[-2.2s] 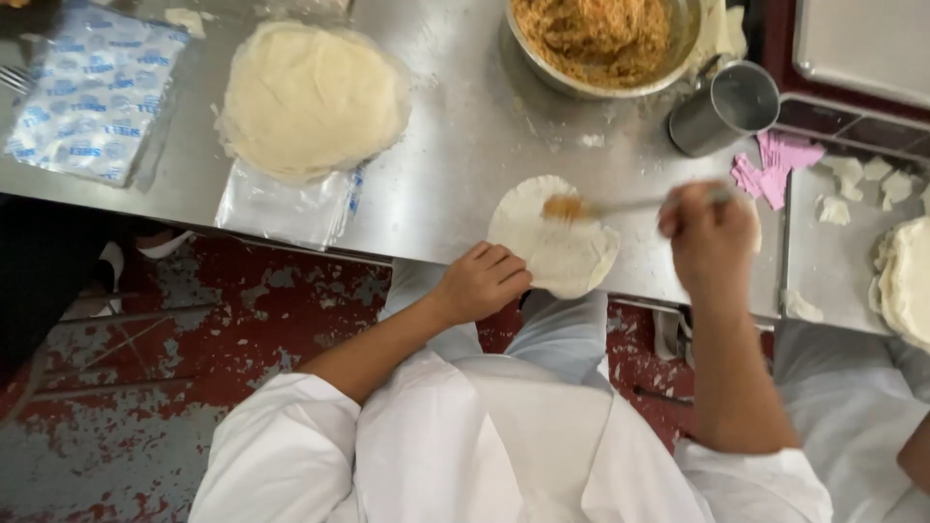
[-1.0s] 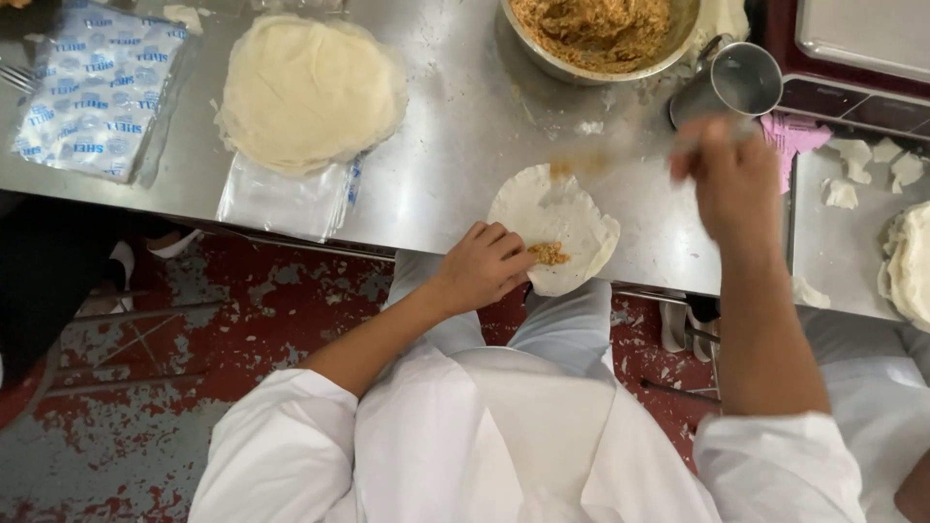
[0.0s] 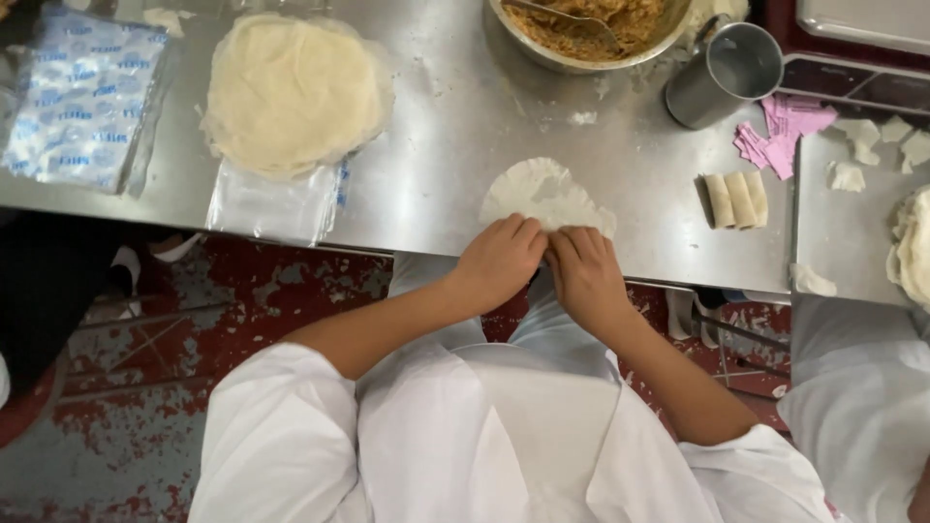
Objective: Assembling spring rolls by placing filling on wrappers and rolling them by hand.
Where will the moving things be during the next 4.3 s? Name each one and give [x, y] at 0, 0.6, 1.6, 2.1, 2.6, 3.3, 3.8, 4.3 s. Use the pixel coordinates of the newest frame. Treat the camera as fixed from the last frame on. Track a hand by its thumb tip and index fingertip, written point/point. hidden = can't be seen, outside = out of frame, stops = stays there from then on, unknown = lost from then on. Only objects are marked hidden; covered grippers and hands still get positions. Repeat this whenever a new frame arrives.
spring roll wrapper: [546, 211] [555, 215] [546, 205] [548, 203] [551, 189] [550, 160] [551, 202] [539, 235]
left hand: [536, 244]/[535, 241] [509, 249]/[513, 227] [534, 229]/[547, 223] [541, 202]/[536, 207] [534, 194]/[529, 198] [523, 150]/[530, 151] [541, 202]/[533, 203] [527, 248]/[530, 225]
right hand: [549, 251]/[550, 239] [579, 265]/[583, 235] [542, 241]/[536, 227] [565, 207]/[571, 208] [562, 193]/[566, 191] [565, 140]/[576, 152] [550, 211]/[556, 196] [553, 243]/[551, 219]

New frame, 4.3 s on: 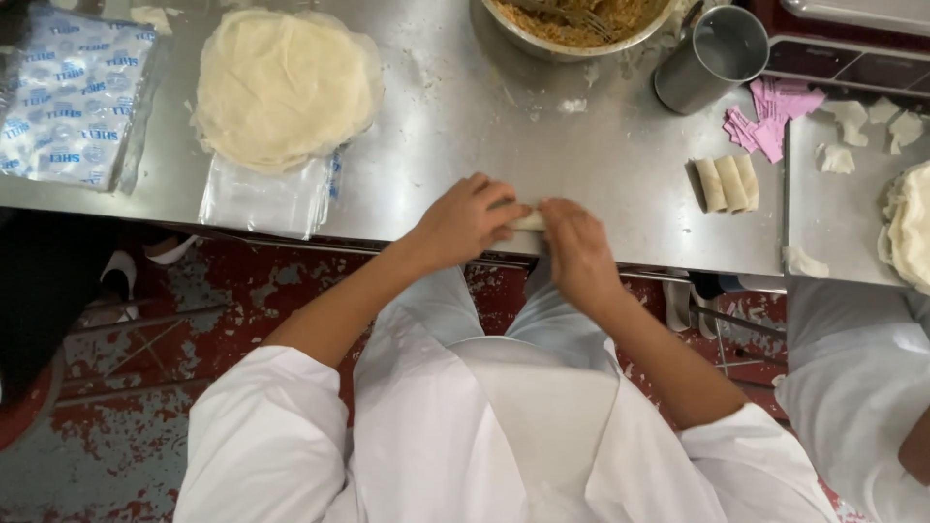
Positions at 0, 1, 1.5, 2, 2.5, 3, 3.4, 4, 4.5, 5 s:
spring roll wrapper: [529, 219] [749, 170] [752, 179] stops
spring roll wrapper: [288, 89] [286, 87] [385, 102] [486, 144] [554, 161] [547, 215] [550, 244] [572, 185] [496, 188] [505, 204]
left hand: [518, 235]/[521, 212] [288, 86]/[302, 111] outside/[360, 5] [450, 54]/[450, 80] [492, 171]/[488, 161] [517, 188]/[501, 82] [566, 214]/[561, 174] [548, 142]/[528, 150] [496, 251]/[513, 247] [503, 240]/[477, 190]
right hand: [544, 229]/[542, 205] [745, 170]/[779, 160] [535, 188]/[528, 155] [513, 162]/[495, 169] [634, 117]/[611, 115] [568, 186]/[569, 177] [577, 179]/[575, 177] [622, 170]/[645, 155] [657, 89]/[693, 48] [497, 200]/[490, 164]

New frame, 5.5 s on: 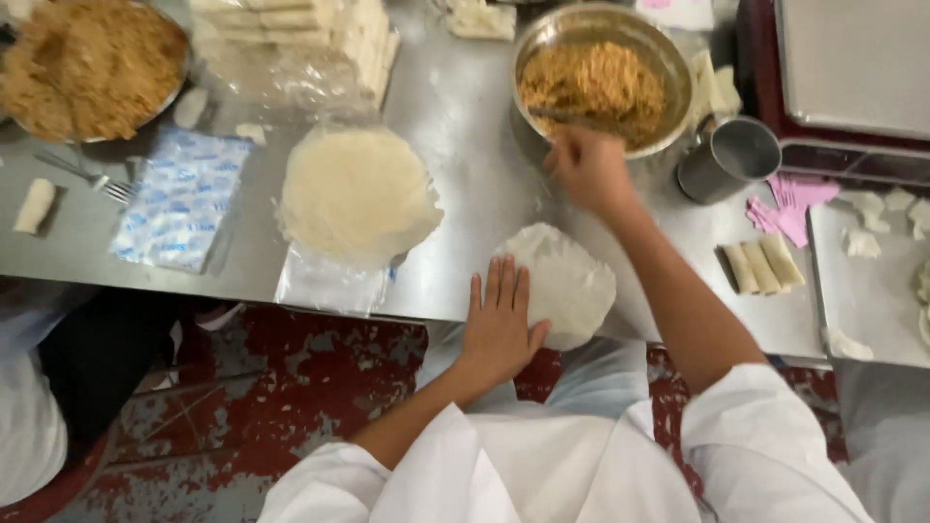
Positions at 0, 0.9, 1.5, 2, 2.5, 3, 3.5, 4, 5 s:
metal fork: [578, 121] [613, 63] [613, 122] [645, 285] [597, 147] stops
spring roll wrapper: [554, 285] [553, 281] [552, 283] [554, 285] [570, 274] [556, 270] [556, 279] [557, 279] [559, 264]
left hand: [549, 321]/[524, 271] [556, 337]/[531, 268] [518, 326]/[543, 279] [532, 330]/[528, 334] [542, 262]/[541, 267] [545, 298]/[546, 293] [519, 280]/[507, 277] [503, 306]/[517, 294] [551, 311]/[563, 289]
right hand: [552, 148]/[554, 154] [621, 35]/[611, 53] [673, 112]/[653, 112] [684, 264]/[678, 276] [604, 160]/[597, 148] [554, 302]/[556, 290] [588, 289]/[612, 302] [595, 304]/[592, 289] [571, 307]/[564, 300]

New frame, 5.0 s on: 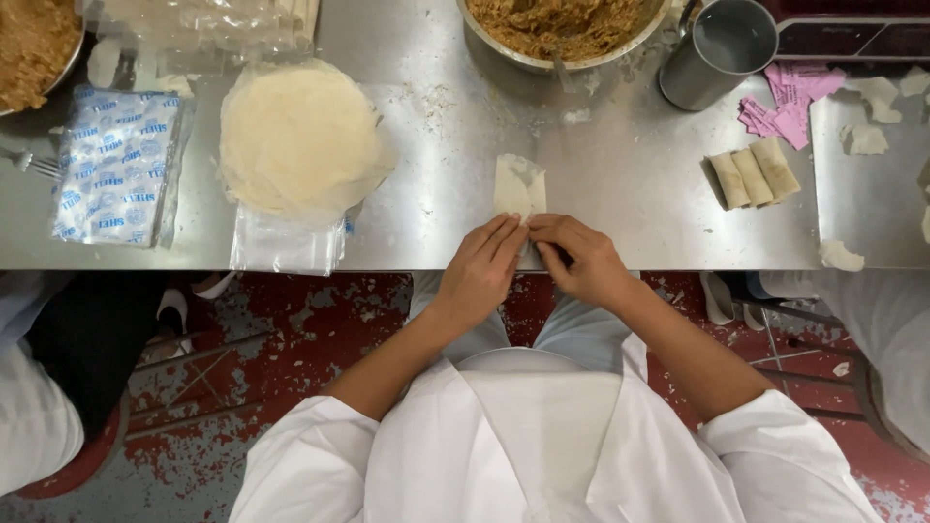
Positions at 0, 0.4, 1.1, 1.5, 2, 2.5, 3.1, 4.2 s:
spring roll wrapper: [520, 196] [519, 199] [518, 199] [521, 201] [520, 198] [520, 186] [513, 171] [520, 239]
left hand: [518, 248]/[528, 223] [520, 250]/[532, 225] [501, 237]/[510, 229] [509, 233]/[520, 224] [501, 211]/[515, 204] [508, 180]/[507, 180] [506, 162]/[510, 158] [513, 246]/[514, 226]
right hand: [536, 242]/[528, 236] [541, 224]/[526, 191] [542, 228]/[546, 220] [539, 233]/[538, 225] [542, 218]/[535, 211] [545, 176]/[546, 175] [522, 167]/[543, 164] [544, 238]/[535, 221]

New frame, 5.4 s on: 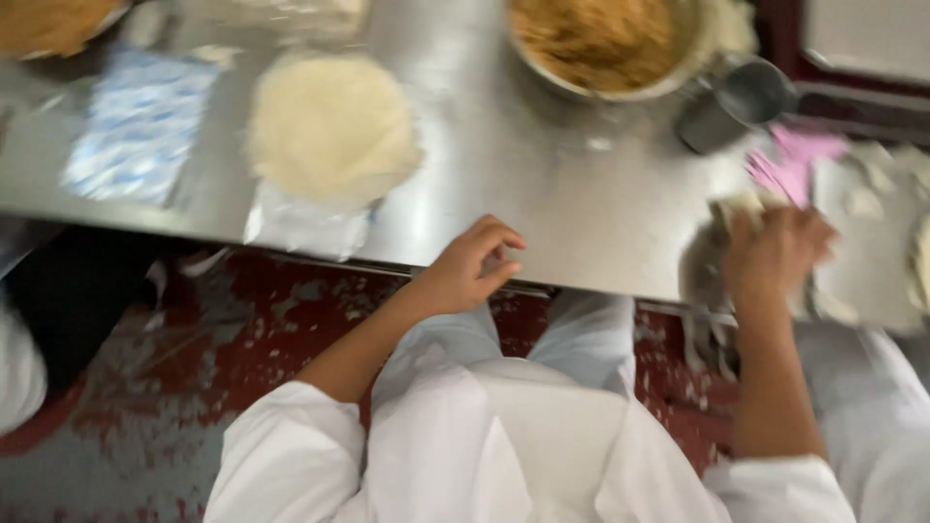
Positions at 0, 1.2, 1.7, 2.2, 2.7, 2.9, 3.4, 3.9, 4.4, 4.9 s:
metal fork: [600, 99] [600, 99] [600, 99] [600, 99] [625, 95] [689, 63] [655, 73] [610, 244] [605, 85] [605, 85]
spring roll wrapper: [334, 126] [580, 208] [556, 231] [552, 243] [559, 246] [559, 244] [558, 244] [558, 238] [568, 223] [557, 230]
left hand: [517, 264]/[524, 251] [534, 208]/[536, 196] [578, 307]/[561, 299] [554, 278]/[525, 220] [539, 289]/[569, 283] [539, 285]/[569, 281] [538, 285]/[568, 281] [551, 291]/[540, 296] [554, 230]/[550, 222] [539, 265]/[539, 262]
right hand: [745, 213]/[768, 215] [625, 204]/[614, 191] [700, 128]/[734, 96] [554, 240]/[566, 202] [625, 91]/[623, 95] [743, 44]/[739, 55] [672, 63]/[659, 71] [650, 239]/[638, 247] [609, 189]/[614, 190] [571, 275]/[578, 268]

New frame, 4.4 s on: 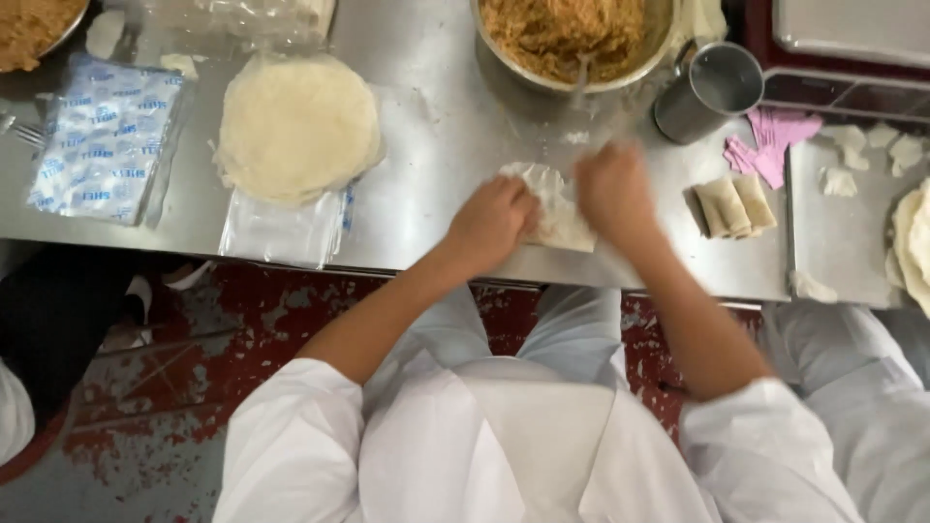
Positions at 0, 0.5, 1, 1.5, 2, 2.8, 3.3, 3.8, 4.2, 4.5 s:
spring roll wrapper: [549, 211] [539, 217] [540, 221] [542, 207] [540, 208] [544, 198] [544, 186] [546, 172] [542, 261] [539, 248]
left hand: [534, 219]/[529, 211] [520, 256]/[521, 252] [500, 250]/[510, 235] [520, 234]/[534, 234] [526, 245]/[538, 228] [531, 210]/[530, 218] [533, 187]/[528, 182] [531, 167]/[526, 175] [523, 262]/[526, 258] [525, 243]/[523, 242]
right hand: [587, 173]/[592, 174] [554, 263]/[561, 256] [557, 274]/[562, 244] [551, 237]/[556, 226] [549, 248]/[552, 235] [554, 212]/[556, 208] [547, 187]/[566, 185] [545, 181]/[555, 171] [556, 266]/[563, 262] [562, 243]/[558, 235]

